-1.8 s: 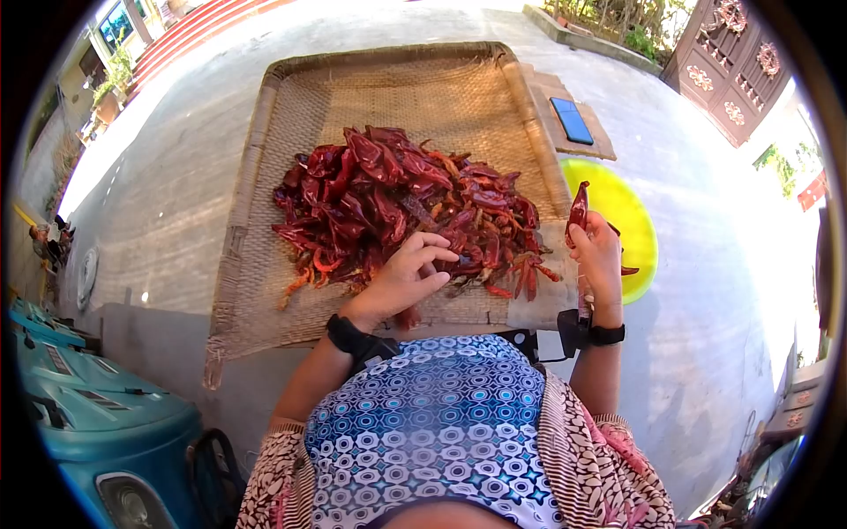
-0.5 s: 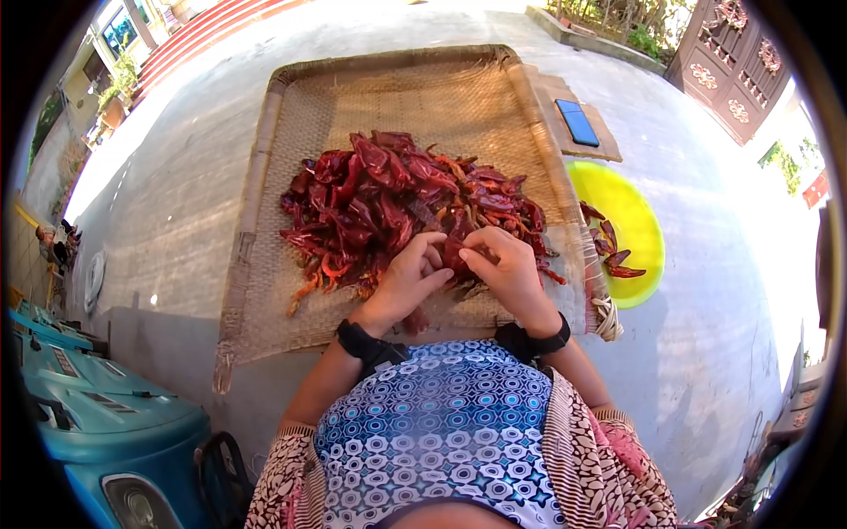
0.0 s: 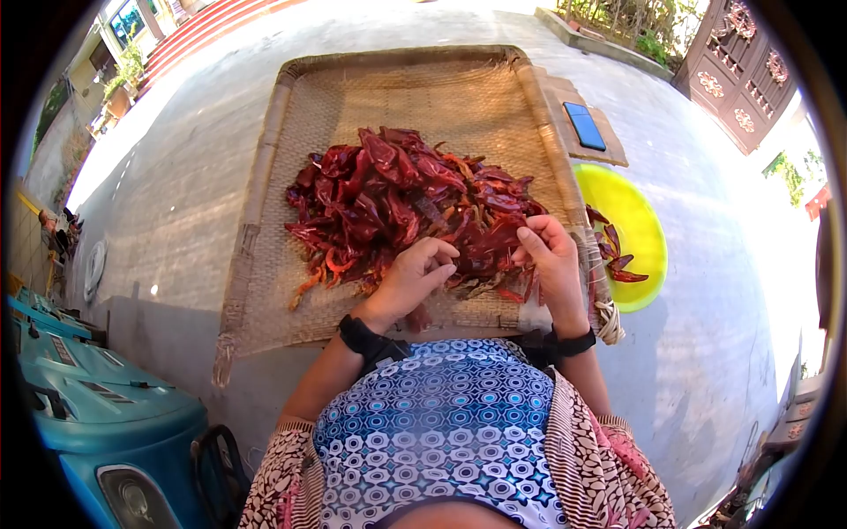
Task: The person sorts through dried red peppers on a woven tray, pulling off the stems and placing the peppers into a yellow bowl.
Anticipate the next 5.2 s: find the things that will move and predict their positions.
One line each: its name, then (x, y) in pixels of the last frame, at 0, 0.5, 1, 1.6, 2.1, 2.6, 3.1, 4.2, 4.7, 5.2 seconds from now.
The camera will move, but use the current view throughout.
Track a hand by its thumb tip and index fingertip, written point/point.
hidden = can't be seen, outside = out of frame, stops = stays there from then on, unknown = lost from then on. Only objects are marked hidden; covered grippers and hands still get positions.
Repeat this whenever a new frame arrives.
short dried red pepper: (418, 319) (418, 319) (415, 318) (460, 263) (460, 268) (486, 250) hidden hidden hidden hidden
small curved orange-red pepper: (510, 294) (510, 294) (510, 294) (510, 294) (510, 294) (510, 294) (510, 294) (511, 286) (472, 274) (463, 276)
left hand: (452, 268)/(455, 257) (445, 255)/(453, 251) (432, 244)/(447, 244) (449, 260)/(456, 252) (451, 268)/(455, 259) (449, 264)/(454, 254) (449, 274)/(460, 274) (456, 277)/(462, 275) stops
right hand: (523, 230)/(524, 228) (534, 242)/(522, 232) (418, 333)/(412, 315) (472, 256)/(457, 252) (473, 257)/(463, 258) (501, 241)/(490, 243) (548, 238)/(538, 229) (518, 290)/(504, 278) (486, 281)/(479, 269) (471, 282)/(469, 270)

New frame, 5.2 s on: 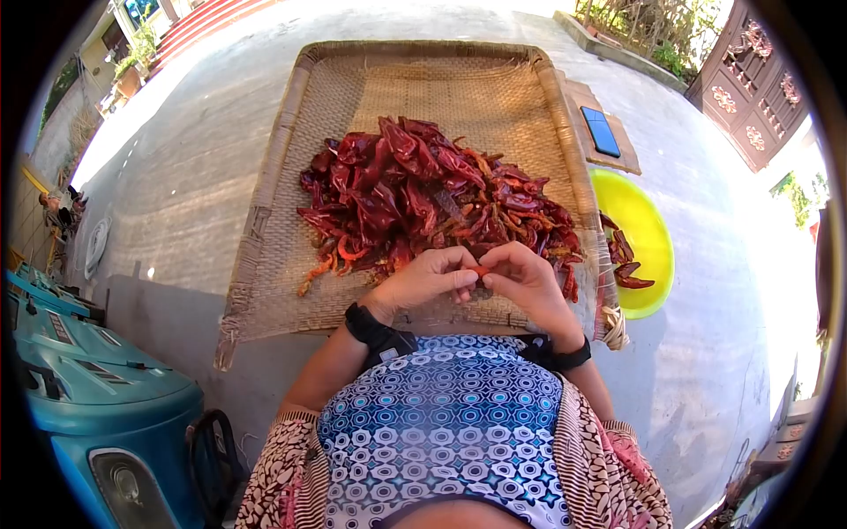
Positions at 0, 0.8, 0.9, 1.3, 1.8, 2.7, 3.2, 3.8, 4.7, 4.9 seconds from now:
small curved orange-red pepper: (479, 271) (472, 265) (473, 266) (501, 247) (619, 218) hidden hidden hidden hidden hidden
thin dried red pepper: hidden hidden hidden hidden hidden hidden hidden hidden (505, 248) (521, 234)
left hand: (474, 274)/(479, 276) (461, 248)/(460, 262) (459, 248)/(456, 265) (461, 247)/(466, 262) (468, 260)/(468, 266) (468, 263)/(469, 266) (470, 266)/(472, 269) (470, 266)/(471, 270) (423, 213)/(427, 211) (413, 195)/(414, 193)
right hand: (487, 277)/(485, 265) (482, 289)/(483, 281) (485, 287)/(486, 279) (512, 263)/(507, 260) (622, 226)/(620, 218) (548, 250)/(557, 227) (534, 258)/(538, 243) (528, 259)/(532, 245) (517, 273)/(517, 264) (533, 255)/(535, 238)

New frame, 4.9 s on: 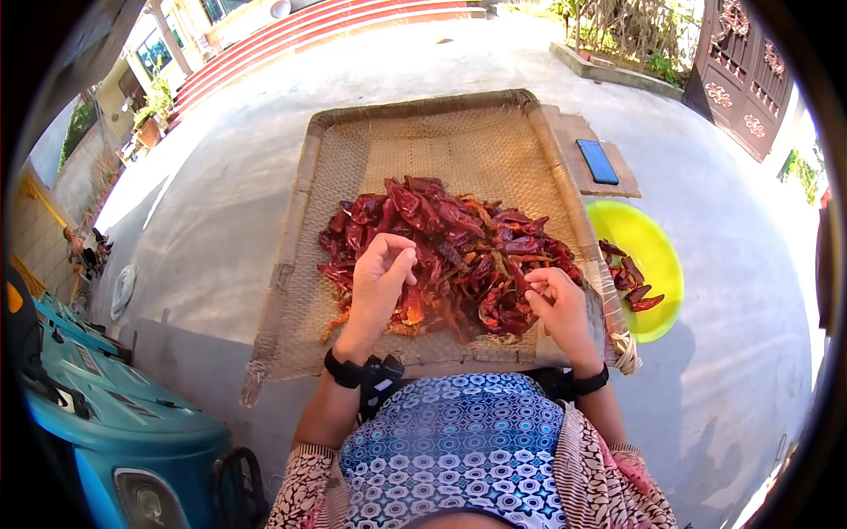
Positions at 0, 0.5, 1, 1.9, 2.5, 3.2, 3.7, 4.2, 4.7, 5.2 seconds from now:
left hand: (414, 252)/(414, 250) (448, 253)/(454, 240) (483, 266)/(488, 265) outside outside outside outside outside outside (376, 422)/(423, 389)
right hand: (530, 294)/(531, 278) (601, 270)/(607, 257) (496, 309)/(510, 317) (622, 261)/(605, 258) (583, 270)/(572, 268) (570, 275)/(561, 277) (558, 281)/(550, 281) (551, 286)/(543, 284) (524, 327)/(520, 308) (523, 317)/(532, 309)

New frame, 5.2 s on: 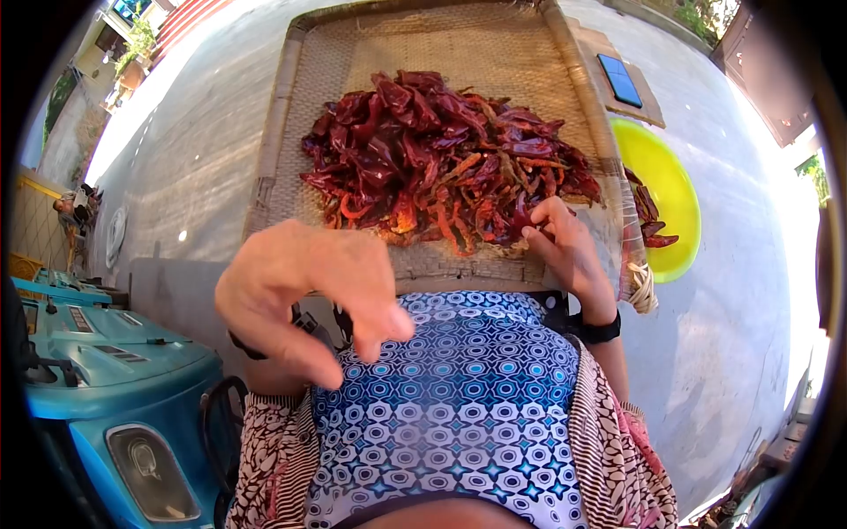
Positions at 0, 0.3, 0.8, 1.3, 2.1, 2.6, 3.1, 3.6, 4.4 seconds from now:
small curved dark red pepper: (521, 220) (503, 224) (509, 259) (673, 165) hidden hidden hidden hidden hidden
large glossy dark red pepper: hidden hidden hidden (431, 108) (512, 168) (643, 173) (651, 169) stops
wrinkled dark red pepper: hidden hidden hidden hidden hidden hidden (468, 111) (512, 212) hidden
left hand: (329, 383)/(394, 338) (505, 232)/(507, 210) (502, 268)/(497, 268) (421, 126)/(427, 102) (507, 209)/(511, 193) (458, 133)/(466, 110) (466, 130)/(461, 123) (492, 208)/(495, 204) (469, 158)/(479, 136)
right hand: (531, 233)/(541, 225) (509, 252)/(511, 234) (520, 257)/(519, 251) (671, 177)/(653, 165) (540, 193)/(526, 196) (645, 184)/(628, 172) (566, 195)/(559, 189) (533, 208)/(525, 208) (592, 187)/(581, 177)

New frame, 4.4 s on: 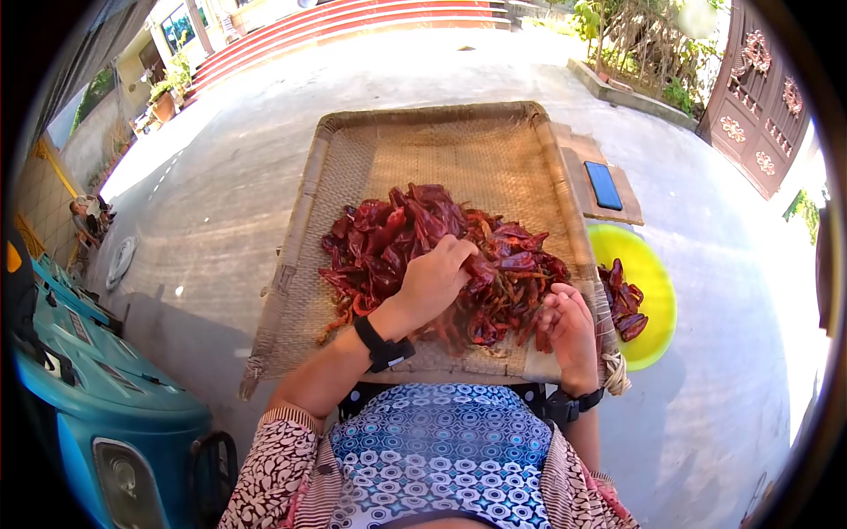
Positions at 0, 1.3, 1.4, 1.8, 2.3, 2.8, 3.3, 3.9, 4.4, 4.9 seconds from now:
plump dark red pepper: hidden hidden (487, 299) (489, 323) (489, 327) (554, 282) hidden hidden hidden hidden
left hand: (465, 273)/(473, 255) (491, 303)/(493, 288) (491, 304)/(494, 290) (492, 306)/(487, 299) (488, 312)/(484, 306) (456, 297)/(458, 278) (439, 295)/(442, 275) (433, 296)/(443, 288) (444, 313)/(449, 305) (454, 328)/(461, 320)
right hand: (565, 295)/(557, 287) (594, 291)/(581, 280) (558, 297)/(547, 288) (495, 329)/(491, 321) (501, 324)/(499, 324) (559, 296)/(556, 294) (592, 291)/(585, 283) (583, 295)/(577, 288) (562, 297)/(553, 292) (545, 300)/(538, 297)

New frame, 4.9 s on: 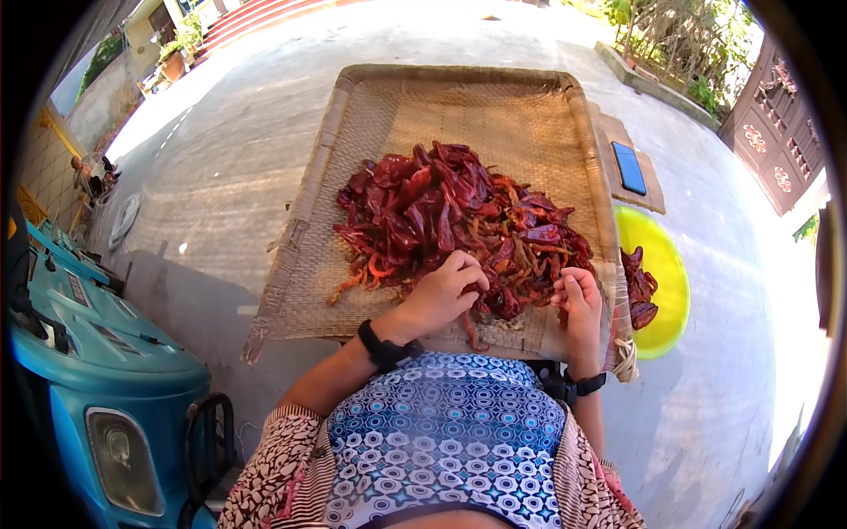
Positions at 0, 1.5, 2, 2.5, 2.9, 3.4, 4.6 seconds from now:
long crinkled red pepper: (479, 296) (509, 301) (536, 274) hidden hidden hidden hidden
left hand: (476, 296)/(484, 288) (488, 298)/(497, 289) (480, 289)/(492, 269) (475, 304)/(485, 284) (475, 305)/(477, 292) (479, 295)/(481, 285) (488, 302)/(488, 293)
right hand: (570, 276)/(563, 273) (520, 301)/(520, 290) (563, 280)/(557, 274) (678, 293)/(668, 276) (599, 274)/(592, 266) (543, 287)/(536, 283) (514, 304)/(513, 293)

